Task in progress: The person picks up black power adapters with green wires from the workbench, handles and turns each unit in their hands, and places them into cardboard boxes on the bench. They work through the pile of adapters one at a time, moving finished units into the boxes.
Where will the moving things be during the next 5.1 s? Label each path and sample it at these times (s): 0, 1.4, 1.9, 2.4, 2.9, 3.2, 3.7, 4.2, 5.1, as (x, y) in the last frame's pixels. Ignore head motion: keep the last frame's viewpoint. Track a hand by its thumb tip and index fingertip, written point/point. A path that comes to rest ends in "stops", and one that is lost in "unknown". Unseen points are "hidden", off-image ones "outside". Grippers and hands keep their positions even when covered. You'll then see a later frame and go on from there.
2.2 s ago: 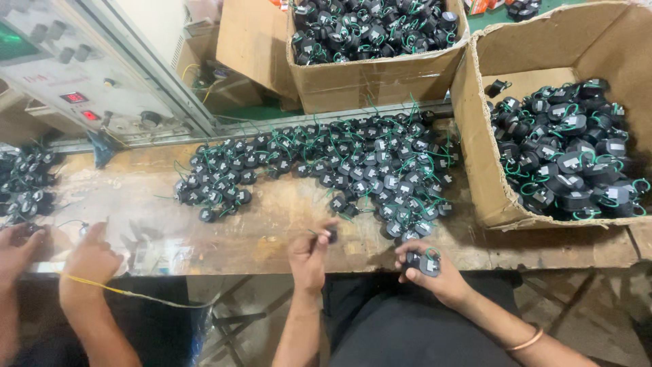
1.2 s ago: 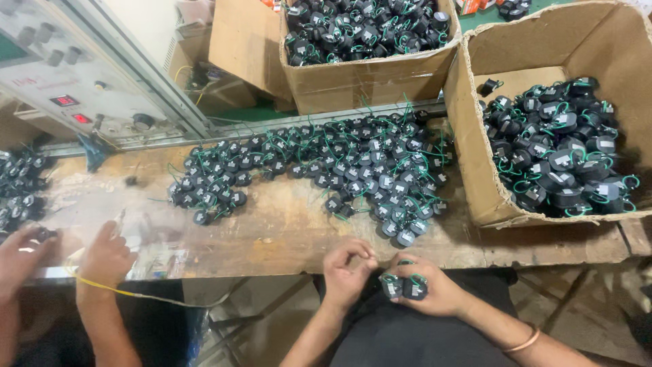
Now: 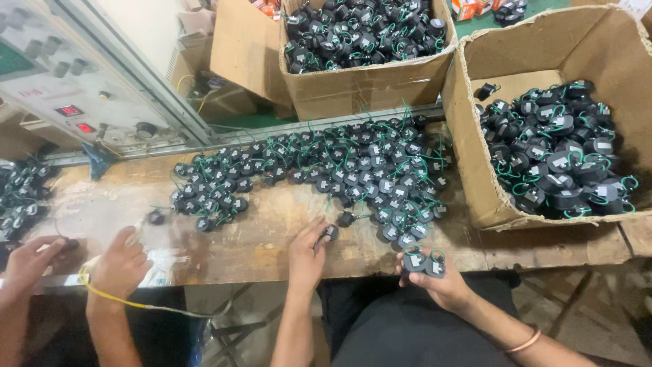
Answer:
black adapter with green wire: (435, 266) (437, 262) (435, 267) (430, 264) (429, 285) (475, 290) hidden hidden hidden
black adapter with green wire: (414, 262) (419, 253) (416, 258) (412, 254) (409, 274) (453, 280) hidden hidden hidden
black adapter with green wire: (329, 233) (406, 278) (401, 279) (400, 275) (396, 290) (436, 280) hidden hidden hidden
black adapter with green wire: hidden hidden hidden hidden hidden hidden (301, 215) (405, 271) (409, 278)
left hand: (325, 240)/(326, 226) (390, 290)/(395, 277) (396, 266)/(388, 262) (383, 256)/(374, 248) (324, 209)/(325, 194) (330, 212)/(334, 198) (286, 213)/(283, 204) (397, 250)/(404, 244) (358, 224)/(348, 204)
right hand: (412, 276)/(403, 253) (413, 268)/(408, 247) (408, 273)/(403, 252) (413, 271)/(400, 251) (402, 304)/(395, 274) (441, 295)/(435, 271) (524, 173)/(562, 130) (397, 285)/(388, 261) (402, 287)/(397, 268)

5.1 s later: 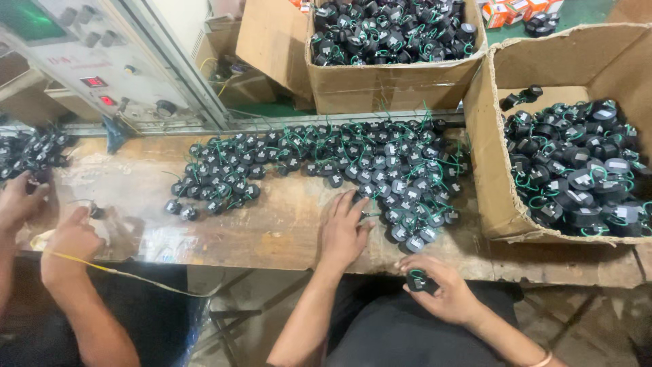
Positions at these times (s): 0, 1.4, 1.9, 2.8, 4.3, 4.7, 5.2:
black adapter with green wire: (360, 201) (412, 278) (408, 282) (414, 283) hidden hidden hidden
black adapter with green wire: (357, 215) (357, 215) (357, 215) (333, 223) (412, 278) (428, 273) (427, 282)
left hand: (369, 222)/(362, 201) (410, 263)/(414, 256) (409, 272)/(394, 269) (334, 220)/(307, 198) (412, 272)/(397, 267) (342, 210)/(336, 204) (335, 196)/(314, 170)
right hand: (408, 287)/(406, 268) (399, 291)/(394, 268) (399, 295)/(398, 276) (410, 290)/(397, 277) (408, 287)/(405, 267) (409, 284)/(415, 269) (402, 293)/(414, 280)

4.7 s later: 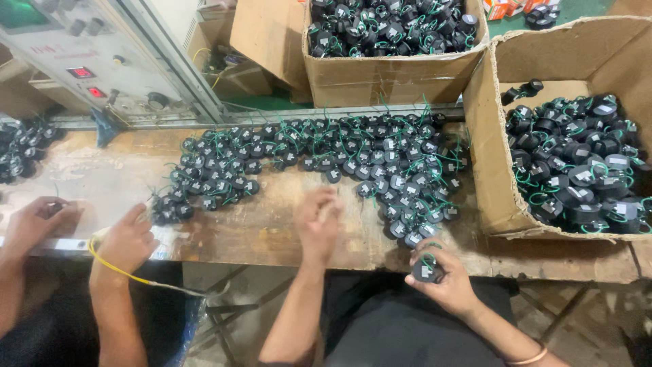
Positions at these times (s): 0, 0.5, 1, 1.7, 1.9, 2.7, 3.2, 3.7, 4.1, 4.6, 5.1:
black adapter with green wire: (427, 270) (426, 279) (429, 281) (429, 277) (438, 272) (444, 286) (601, 185) hidden hidden hidden hidden
black adapter with green wire: hidden (321, 171) (330, 197) (410, 266) (418, 263) (421, 276) (582, 167) hidden hidden hidden hidden
black adapter with green wire: (333, 175) (333, 175) (333, 175) (333, 175) (333, 175) (333, 175) (335, 189) (344, 200) (360, 237) (414, 260) (410, 269)
left hand: (340, 206)/(333, 200) (333, 192)/(312, 166) (342, 196)/(322, 168) (410, 249)/(411, 241) (408, 256)/(412, 247) (337, 190)/(327, 180) (347, 204)/(341, 179) (334, 216)/(338, 198) (358, 236)/(360, 225) (402, 262)/(404, 252) (403, 259)/(398, 258)
right hand: (407, 282)/(414, 266) (401, 290)/(413, 277) (403, 292)/(416, 280) (405, 286)/(399, 258) (411, 279)/(412, 254) (414, 287)/(417, 267) (560, 177)/(611, 132) (444, 258)/(449, 240) (406, 275)/(403, 230) (404, 275)/(401, 259) (404, 286)/(402, 262)

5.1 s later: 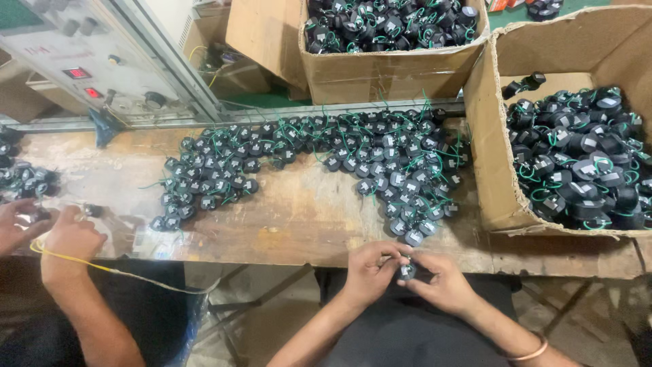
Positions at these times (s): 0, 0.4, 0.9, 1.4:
black adapter with green wire: (407, 270) (509, 244) hidden hidden
handful of black adapters: hidden (228, 166) (238, 163) (301, 183)
left hand: (403, 257)/(398, 257) (351, 241)/(347, 228) (266, 155)/(229, 139) (320, 187)/(302, 172)
right hand: (404, 284)/(402, 260) (492, 259)/(494, 219) (435, 268)/(430, 247) (403, 280)/(396, 270)

